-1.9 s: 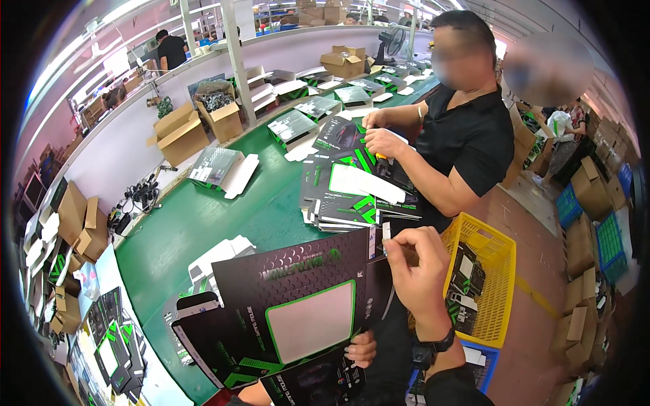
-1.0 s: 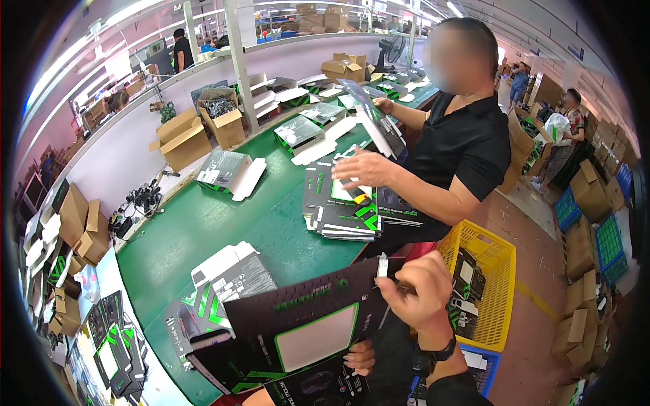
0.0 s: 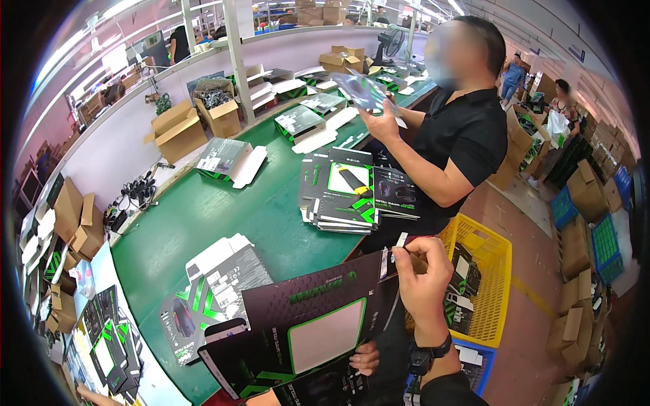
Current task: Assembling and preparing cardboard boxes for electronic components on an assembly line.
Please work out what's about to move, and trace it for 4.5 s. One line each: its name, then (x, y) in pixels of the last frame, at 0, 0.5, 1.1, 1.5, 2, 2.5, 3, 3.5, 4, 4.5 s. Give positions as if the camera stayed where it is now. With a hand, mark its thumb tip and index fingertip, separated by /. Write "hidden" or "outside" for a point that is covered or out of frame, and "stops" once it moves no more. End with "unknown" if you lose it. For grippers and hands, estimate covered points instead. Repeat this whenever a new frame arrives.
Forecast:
black and green mouse box: (310, 330) (307, 327) (280, 310) (284, 312) (281, 311) (297, 309) (290, 310) (243, 316) (313, 316) (326, 307)
white tape backing strips: (400, 243) (391, 247) (405, 262) (387, 267) (382, 268) (387, 276) (358, 287) (383, 286) (423, 323) hidden
left hand: (351, 344)/(347, 347) (354, 345)/(350, 348) (341, 332)/(338, 335) (344, 333)/(340, 338) (341, 333)/(340, 337) (357, 329)/(353, 335) (347, 327)/(344, 334) (308, 326)/(305, 329) (289, 293)/(297, 303) (281, 303)/(269, 298)
right hand: (395, 249)/(409, 251) (387, 255)/(404, 257) (391, 265)/(403, 265) (377, 269)/(386, 269) (372, 271)/(381, 271) (375, 277)/(391, 278) (369, 299)/(383, 302) (384, 280)/(396, 286) (427, 307)/(449, 299) (359, 335)/(370, 307)

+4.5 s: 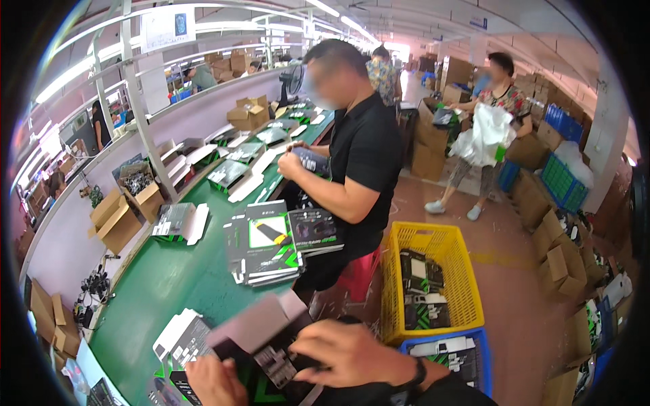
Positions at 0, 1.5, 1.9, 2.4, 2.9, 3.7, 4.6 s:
black and green mouse box: (266, 355) (292, 347) (305, 356) (321, 363) (330, 373) (333, 384) (332, 389)
left hand: (231, 361)/(221, 359) (296, 383)/(289, 357) (300, 386)/(297, 367) (312, 390)/(313, 371) (312, 370)/(299, 357) (309, 362)/(305, 356) (316, 372)/(312, 369)
right hand: (300, 373)/(299, 347) (330, 334)/(339, 316) (340, 350)/(335, 341) (349, 353)/(348, 329) (349, 362)/(349, 352) (341, 350)/(341, 348) (343, 356)/(339, 357)

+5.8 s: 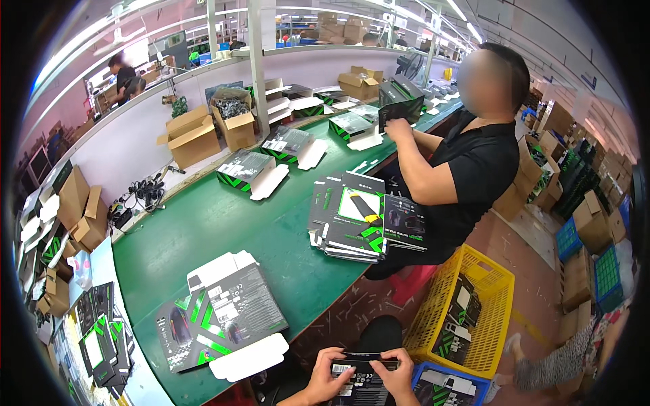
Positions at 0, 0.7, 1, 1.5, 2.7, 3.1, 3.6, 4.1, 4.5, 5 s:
black and green mouse box: (361, 383) (209, 217) (201, 199) stops
black and green mouse box: (221, 318) (221, 318) (224, 314) (219, 316) (277, 362) (288, 360) (299, 372) (323, 352) (276, 310) (309, 347)
white tape backing strips: hidden hidden hidden hidden hidden hidden hidden (421, 300) (403, 267) (374, 269)
left hand: (352, 370)/(342, 354) (180, 215)/(161, 214) (220, 309)/(187, 284) (214, 310)/(189, 296) (303, 345)/(294, 328) (309, 348)/(303, 330) (317, 356)/(308, 340) (311, 318)/(302, 319) (335, 320)/(332, 329) (335, 356)/(334, 362)
right hand: (375, 360)/(384, 357) (401, 347)/(396, 353) (394, 350)/(390, 355) (370, 355)/(365, 359) (324, 338)/(328, 333) (326, 329)/(337, 323) (335, 349)/(350, 348) (424, 301)/(440, 305) (410, 269)/(421, 274) (379, 265)/(393, 269)

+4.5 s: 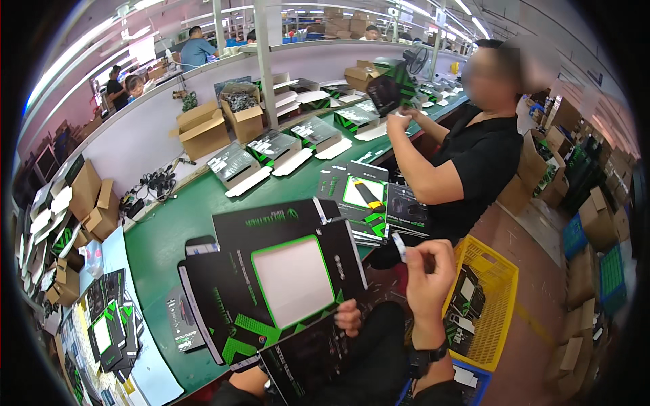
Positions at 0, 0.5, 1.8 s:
black and green mouse box: (279, 284) (312, 322) (274, 315)
white tape backing strips: (400, 247) (374, 249) (392, 277)
left hand: (336, 300)/(334, 309) (336, 336)/(335, 342) (330, 336)/(331, 341)
right hand: (407, 248)/(418, 253) (378, 245)/(392, 249) (392, 276)/(395, 273)

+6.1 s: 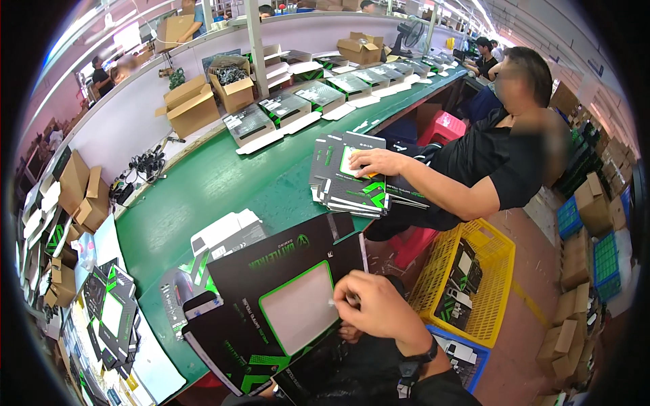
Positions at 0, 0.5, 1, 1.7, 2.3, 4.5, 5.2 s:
black and green mouse box: hidden (270, 308) (267, 309) (269, 308) (269, 303) (362, 298) (361, 321)
white tape backing strips: (333, 302) (370, 273) (367, 266) (365, 269) (373, 273) (442, 284) hidden
right hand: (342, 304)/(343, 297) (381, 269)/(378, 269) (374, 264)/(375, 262) (374, 264)/(376, 262) (376, 268)/(384, 268) (457, 287)/(468, 262) (505, 273)/(512, 262)

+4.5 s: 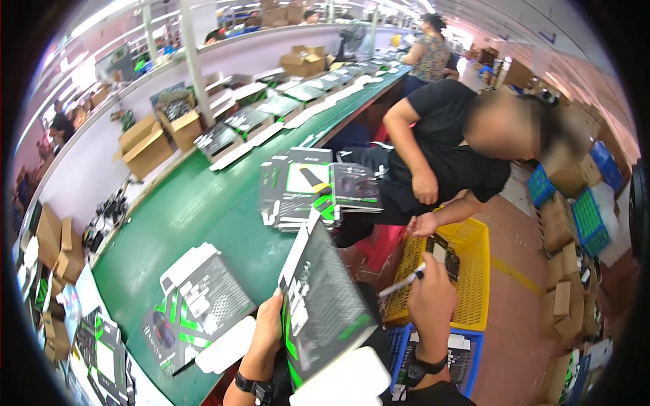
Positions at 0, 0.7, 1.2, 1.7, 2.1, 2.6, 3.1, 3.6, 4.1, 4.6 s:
black and green mouse box: (325, 310) (322, 336) (322, 323) (318, 319) (309, 327) (313, 329) (322, 351) (318, 368) stops
left hand: (277, 289)/(295, 296) (307, 312)/(292, 321) (319, 317)/(297, 301) (309, 336)/(299, 302) (299, 346)/(296, 322) (292, 340)/(297, 326) (298, 338)/(297, 337) (291, 347)/(289, 338) (292, 349)/(278, 330) (302, 357)/(299, 345)
right hand: (419, 282)/(425, 255) (468, 259)/(474, 246) (342, 319)/(368, 312) (330, 297)/(353, 278) (344, 339)/(331, 323) (335, 320)/(342, 292) (340, 333)/(345, 328) (337, 340)/(335, 331) (335, 337)/(334, 331) (342, 333)/(334, 334)

